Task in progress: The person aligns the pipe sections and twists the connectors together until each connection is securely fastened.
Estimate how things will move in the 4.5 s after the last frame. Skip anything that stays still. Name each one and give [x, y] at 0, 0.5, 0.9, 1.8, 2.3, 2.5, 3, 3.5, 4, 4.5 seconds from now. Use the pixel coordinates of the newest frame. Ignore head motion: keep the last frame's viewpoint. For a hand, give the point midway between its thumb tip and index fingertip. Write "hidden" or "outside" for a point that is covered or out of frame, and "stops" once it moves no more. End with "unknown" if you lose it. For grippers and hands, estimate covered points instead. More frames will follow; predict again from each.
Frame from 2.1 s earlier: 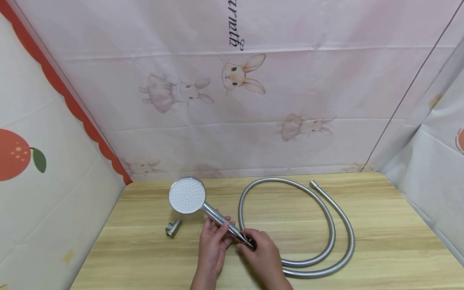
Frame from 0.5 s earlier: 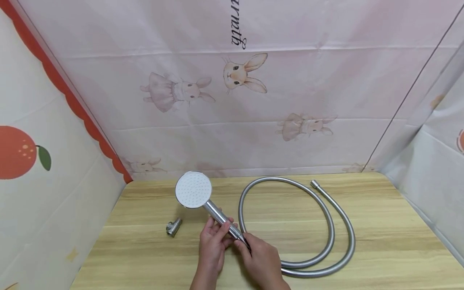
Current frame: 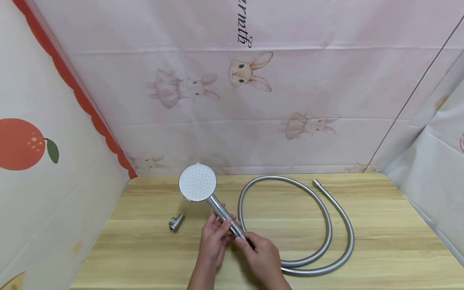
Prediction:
chrome shower head with white face: [207, 194] [192, 196] [163, 204] [142, 231] [147, 227] [150, 224] stops
flexible metal shower hose: [270, 177] [262, 180] [243, 186] [234, 187] [234, 187] [235, 185] [235, 185] [235, 183] [238, 184] [237, 186]
small metal angle valve: [176, 223] [176, 223] [176, 223] [176, 223] [176, 223] [176, 223] [176, 223] [180, 218] [204, 215] [250, 222]
left hand: [224, 211] [209, 213] [179, 219] [156, 238] [157, 230] [165, 222] [179, 212] [178, 217] [203, 212] [240, 217]
right hand: [234, 237] [236, 248] [245, 254] [250, 251] [263, 239] [269, 233] [284, 215] [288, 212] [294, 218] [289, 210]

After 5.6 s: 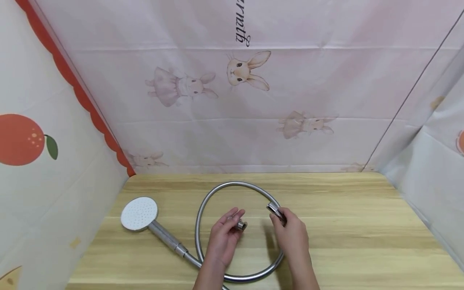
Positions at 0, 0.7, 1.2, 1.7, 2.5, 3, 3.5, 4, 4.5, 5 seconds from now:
small metal angle valve: [240, 225] [233, 228] [236, 221] [234, 217] [238, 216] stops
right hand: [270, 211] [245, 221] [245, 221] [244, 225] [247, 224] [247, 225] [247, 224] [246, 223] [249, 225] [249, 226]

